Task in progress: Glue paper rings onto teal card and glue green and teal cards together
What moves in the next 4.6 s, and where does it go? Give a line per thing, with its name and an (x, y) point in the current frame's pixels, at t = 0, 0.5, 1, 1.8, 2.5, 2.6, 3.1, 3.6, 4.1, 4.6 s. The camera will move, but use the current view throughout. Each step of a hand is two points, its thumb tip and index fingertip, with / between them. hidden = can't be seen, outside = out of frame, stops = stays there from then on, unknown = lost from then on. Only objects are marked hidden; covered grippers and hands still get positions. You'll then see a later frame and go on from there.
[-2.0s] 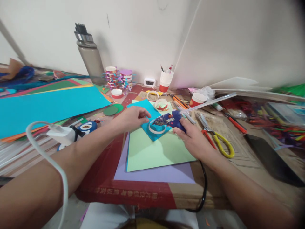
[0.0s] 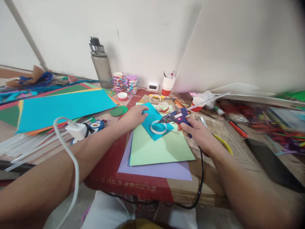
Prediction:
blue hot glue gun: (178, 117) (178, 117) (182, 116) (185, 115) (184, 115) (183, 116) (180, 118) (176, 118) stops
small teal card: (153, 121) (153, 122) (154, 125) (153, 124) (150, 132) stops
white paper ring: (158, 127) (158, 127) (166, 124) stops
left hand: (147, 114)/(149, 111) (150, 113)/(151, 108) (150, 120)/(140, 116) (169, 131)/(170, 114) stops
right hand: (181, 124)/(178, 126) (181, 125)/(177, 123) (186, 123)/(183, 121) (189, 123)/(187, 121) (187, 122)/(184, 119) (187, 123)/(183, 118) (182, 125)/(180, 119) (179, 126)/(177, 119) (182, 126)/(180, 121) (179, 127)/(178, 123)

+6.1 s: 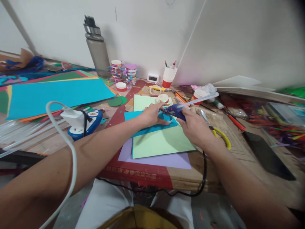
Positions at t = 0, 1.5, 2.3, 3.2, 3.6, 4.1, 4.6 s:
blue hot glue gun: (175, 111) (182, 107) (184, 107) (179, 110) (176, 110) (177, 111) (173, 112)
small teal card: (151, 124) (150, 132) (158, 139) (162, 139) stops
left hand: (169, 125)/(168, 105) (164, 123)/(158, 107) (163, 126)/(169, 103) (165, 125)/(167, 105) stops
right hand: (178, 118)/(178, 115) (185, 114)/(184, 107) (188, 114)/(186, 107) (182, 117)/(179, 112) (178, 118)/(177, 113) (180, 118)/(179, 114) (176, 118)/(176, 115)

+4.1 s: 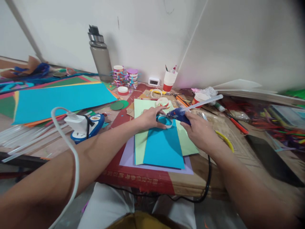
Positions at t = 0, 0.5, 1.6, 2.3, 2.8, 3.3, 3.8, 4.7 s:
blue hot glue gun: (178, 114) (175, 115) (174, 115) (180, 113) (182, 111) (181, 110) (186, 105) (189, 105)
small teal card: (163, 143) (163, 143) (162, 143) (157, 139) (159, 141) (157, 140) (160, 133) (169, 121)
white paper ring: (165, 122) (165, 121) (164, 121) (162, 118) (164, 121) (162, 120) (161, 109) (162, 99)
left hand: (167, 129)/(168, 108) (166, 129)/(168, 108) (166, 129)/(168, 108) (165, 126)/(168, 106) (154, 118)/(156, 111) (150, 115)/(151, 113) (150, 102)/(148, 103) (153, 95)/(156, 96)
right hand: (181, 121)/(181, 118) (177, 122)/(177, 118) (177, 122)/(176, 117) (183, 120)/(181, 113) (185, 118)/(183, 112) (185, 117)/(181, 112) (187, 114)/(182, 111) (186, 113)/(184, 108)

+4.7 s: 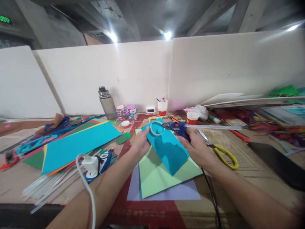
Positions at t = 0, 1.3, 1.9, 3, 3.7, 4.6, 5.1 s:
blue hot glue gun: (180, 128) (188, 122) (186, 123) (184, 123) (191, 120) (190, 122) (189, 122)
small teal card: (166, 146) (163, 153) (170, 164) (171, 167) stops
white paper ring: (157, 128) (156, 132) (167, 142) (171, 145) stops
white paper ring: (154, 121) (154, 121) (154, 121) hidden (154, 136) (168, 157) (168, 157)
left hand: (150, 125)/(153, 125) (152, 127)/(156, 128) (167, 138)/(164, 133) unknown
right hand: (179, 136)/(178, 131) (183, 131)/(185, 129) (182, 132)/(184, 131) (181, 132)/(182, 132) (185, 130)/(188, 129) stops

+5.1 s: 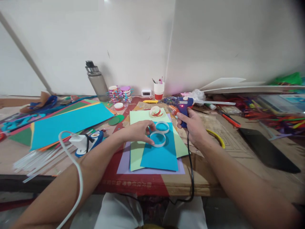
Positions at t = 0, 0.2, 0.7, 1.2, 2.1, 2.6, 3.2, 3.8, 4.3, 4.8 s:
blue hot glue gun: (182, 105) (182, 104) (181, 105) (180, 107) (176, 109) (174, 111) stops
small teal card: (160, 148) (160, 148) (159, 146) (153, 136) (152, 137) (152, 137) (152, 137) (153, 136) (153, 137) (158, 133)
white paper ring: (163, 127) (163, 127) (161, 127) (149, 121) (150, 121) (150, 121) (150, 121) (150, 120) (150, 121) (148, 118)
white paper ring: (158, 139) (158, 139) (157, 139) (148, 132) (147, 132) (149, 133) (150, 132) (151, 132) (150, 132) (155, 131)
left hand: (154, 146)/(155, 132) (155, 142)/(155, 132) (154, 130)/(156, 125) (140, 120)/(140, 120) (146, 140)/(147, 126) (147, 130)/(145, 124) (142, 126)/(145, 118) (143, 123)/(147, 115) (146, 116)/(149, 114) (143, 122)/(144, 118)
right hand: (176, 114)/(180, 113) (176, 114)/(179, 113) (175, 115)/(179, 114) (175, 116)/(177, 114) (171, 119)/(174, 117) (170, 121)/(174, 121) (170, 122)/(171, 119) (169, 122)/(171, 119) stops

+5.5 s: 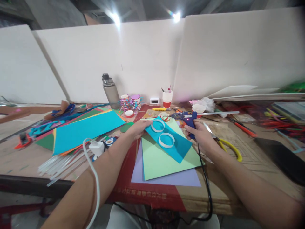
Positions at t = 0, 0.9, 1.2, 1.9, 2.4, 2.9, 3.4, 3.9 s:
left hand: (156, 123)/(157, 124) (159, 139)/(162, 129) (160, 143)/(165, 132) (162, 143)/(165, 132) (163, 143)/(167, 132) (167, 146)/(170, 133) (170, 148)/(173, 133) (170, 145)/(173, 133)

